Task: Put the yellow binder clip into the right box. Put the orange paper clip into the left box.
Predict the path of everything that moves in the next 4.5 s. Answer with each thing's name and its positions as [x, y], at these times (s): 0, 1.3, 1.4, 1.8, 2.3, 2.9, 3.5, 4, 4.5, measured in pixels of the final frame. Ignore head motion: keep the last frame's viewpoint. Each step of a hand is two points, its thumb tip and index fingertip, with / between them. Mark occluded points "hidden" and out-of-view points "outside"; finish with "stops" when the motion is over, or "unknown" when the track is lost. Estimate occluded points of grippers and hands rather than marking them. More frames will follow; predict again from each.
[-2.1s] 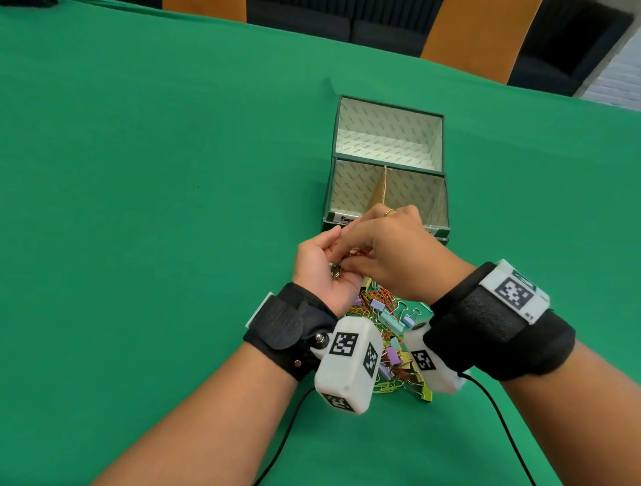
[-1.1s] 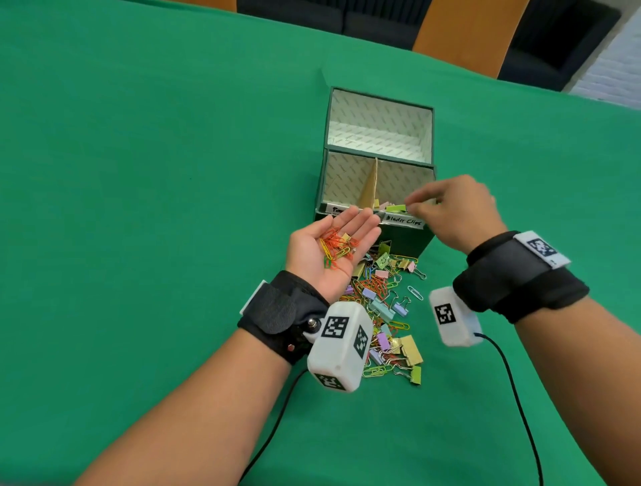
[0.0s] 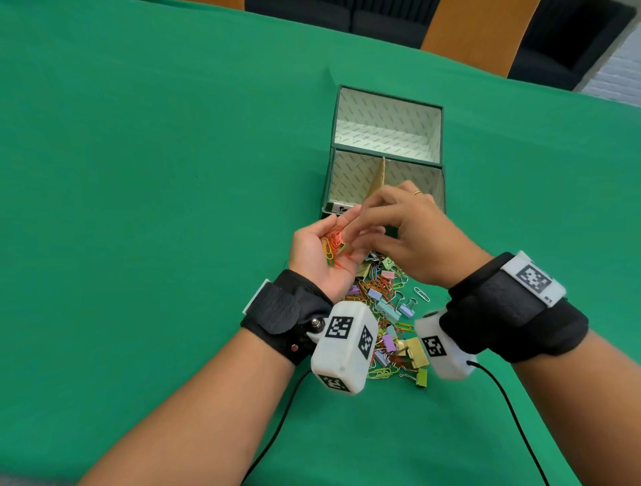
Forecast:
small yellow binder clip: hidden [347, 207] [365, 193] hidden hidden hidden hidden hidden hidden
right hand: [346, 239]/[339, 239] [353, 204]/[354, 199] [368, 193]/[370, 187] [407, 193]/[411, 193] [347, 239]/[314, 233] [341, 224]/[332, 220] [340, 241]/[339, 243] [338, 234]/[328, 239] [350, 203]/[347, 206]

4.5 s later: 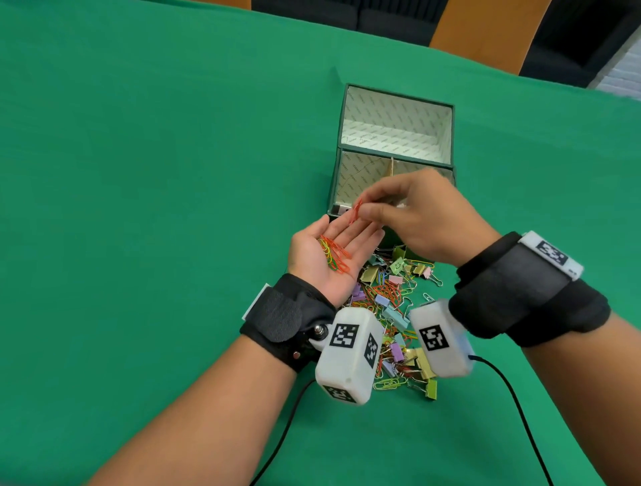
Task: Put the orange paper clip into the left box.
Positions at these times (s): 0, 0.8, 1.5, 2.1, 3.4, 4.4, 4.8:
bunch of coloured paper clips: [334, 253] [332, 253] [332, 255] [331, 258] [320, 252] [326, 247] [326, 248]
left hand: [332, 217]/[369, 213] [330, 216]/[364, 213] [325, 219]/[361, 215] [323, 220]/[359, 216] [316, 215]/[349, 207] stops
right hand: [356, 207]/[354, 210] [351, 206]/[351, 210] [345, 243]/[339, 245] [342, 248]/[340, 247] [322, 271]/[338, 268] [376, 139]/[375, 146] [362, 177]/[355, 178]

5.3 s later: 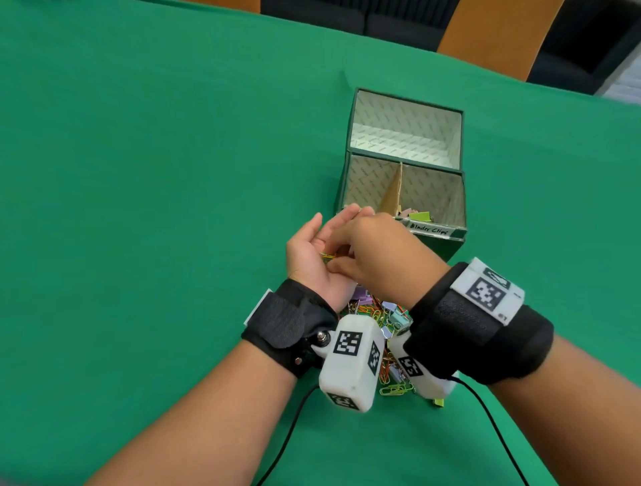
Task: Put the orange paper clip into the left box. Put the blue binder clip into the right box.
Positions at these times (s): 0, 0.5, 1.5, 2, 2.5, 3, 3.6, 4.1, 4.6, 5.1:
bunch of coloured paper clips: [327, 257] [384, 147] hidden hidden hidden hidden hidden hidden hidden hidden
pile of mixed coloured clips: [389, 326] [389, 326] [389, 326] [388, 317] [390, 320] [400, 327] [394, 318] [395, 321] [398, 313] [388, 309]
large blue binder clip: [400, 321] [400, 321] [400, 321] [400, 321] [400, 321] [400, 321] [403, 310] [401, 300] [405, 304] hidden
left hand: [322, 217]/[359, 214] [323, 216]/[358, 214] [389, 244]/[405, 251] [360, 276]/[385, 242] [367, 267]/[389, 248] [406, 281]/[399, 269] [412, 293]/[397, 272] [361, 367]/[379, 275] [379, 359]/[385, 271] [361, 323]/[364, 290]
right hand: [328, 261]/[323, 255] [375, 152]/[379, 148] [417, 280]/[420, 266] [405, 286]/[405, 262] [397, 276]/[401, 247] [394, 359]/[422, 300] [370, 370]/[405, 384] [396, 376]/[410, 291] [376, 359]/[409, 262] [367, 347]/[379, 267]

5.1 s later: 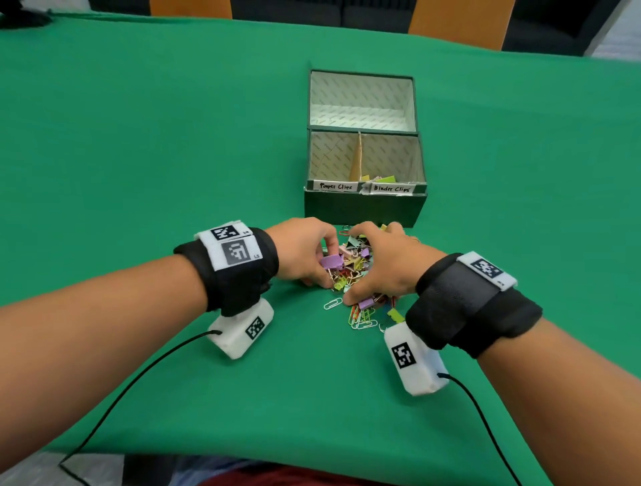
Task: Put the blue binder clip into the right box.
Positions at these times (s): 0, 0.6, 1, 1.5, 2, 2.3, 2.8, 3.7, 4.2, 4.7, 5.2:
pile of mixed coloured clips: [355, 269] [357, 281] [360, 281] [351, 253] stops
handful of mixed clips: hidden hidden hidden [402, 231] [358, 229] [349, 229] [346, 230] [333, 228] [333, 226] [325, 222] [322, 222]
large blue binder clip: hidden hidden hidden hidden [363, 206] [347, 214] [325, 184] [347, 152] [391, 145] hidden hidden
large yellow binder clip: hidden hidden hidden hidden hidden hidden [364, 234] [351, 231] [350, 232] [338, 223] [327, 214]
large yellow binder clip: hidden hidden hidden hidden hidden hidden [355, 247] [342, 244] [341, 245] [336, 239] [330, 237]
green binder clip: hidden hidden hidden hidden hidden hidden hidden [320, 226] [319, 227] [312, 222] [308, 219]
large purple binder clip: [332, 262] [346, 251] [333, 271] [333, 271] hidden hidden hidden hidden hidden hidden hidden
left hand: [334, 287]/[335, 257] [337, 264]/[348, 245] [327, 252]/[343, 241] [361, 190]/[372, 199] [355, 212]/[377, 207] [340, 214]/[361, 209] [338, 203]/[362, 198] [322, 201]/[350, 192] [322, 202]/[350, 192] [313, 198]/[339, 186] [313, 200]/[336, 187]
right hand: [340, 307]/[350, 235] [339, 276]/[340, 246] [352, 266]/[356, 258] [382, 209]/[393, 192] [344, 228]/[347, 217] [330, 230]/[322, 222] [333, 168]/[318, 173] [357, 157]/[351, 126] [398, 148]/[391, 128] [336, 225]/[350, 225] [333, 214]/[341, 215]

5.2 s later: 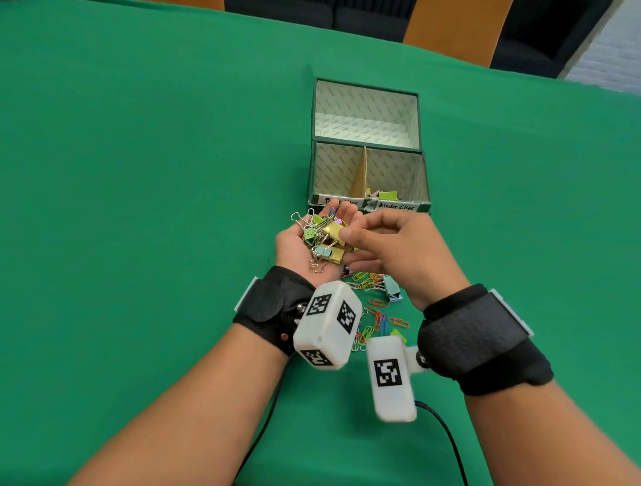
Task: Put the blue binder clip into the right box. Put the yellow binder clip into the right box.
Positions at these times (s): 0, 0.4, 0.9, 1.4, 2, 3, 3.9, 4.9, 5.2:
large yellow binder clip: [335, 233] [361, 214] [397, 182] hidden hidden hidden hidden hidden hidden
large yellow binder clip: [333, 253] [332, 252] [333, 255] [332, 256] [330, 256] [336, 257] [331, 255] [326, 240] [360, 210]
left hand: [316, 214]/[341, 203] [314, 212]/[340, 201] [315, 213]/[341, 202] [316, 213]/[341, 203] [318, 214]/[339, 203] [319, 220]/[341, 221] [313, 213]/[340, 201] stops
right hand: [341, 234]/[349, 234] [371, 212]/[373, 213] [406, 165]/[409, 172] [324, 255]/[330, 242] [328, 250]/[330, 239] [313, 238]/[307, 215] [391, 138]/[403, 136] [334, 254]/[331, 246] [366, 220]/[369, 206]

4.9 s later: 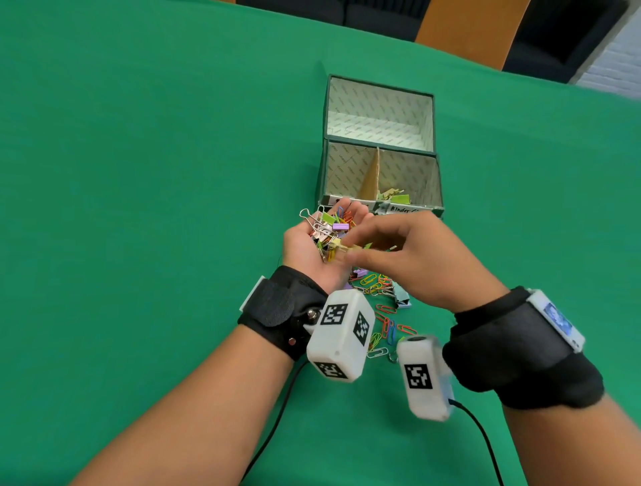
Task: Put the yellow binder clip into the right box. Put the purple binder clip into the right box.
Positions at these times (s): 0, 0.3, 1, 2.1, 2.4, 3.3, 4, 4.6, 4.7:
handful of mixed clips: [330, 231] [335, 233] [335, 233] [336, 235] [336, 235] [337, 249] [336, 250] [341, 243] [341, 243]
large yellow binder clip: [338, 243] [375, 214] hidden hidden hidden hidden hidden hidden hidden
small purple binder clip: [340, 226] [342, 228] [343, 228] [357, 215] [416, 160] hidden hidden hidden hidden
pale pink binder clip: [322, 231] [324, 233] [325, 234] [327, 234] [326, 234] hidden [329, 233] [339, 215] [342, 219]
right hand: [346, 258]/[343, 249] [380, 225]/[385, 210] [370, 214]/[370, 209] [360, 218]/[356, 209] [414, 163]/[421, 154] [309, 221]/[299, 214] [320, 224]/[319, 221] [345, 196]/[348, 195] [353, 200]/[355, 198]

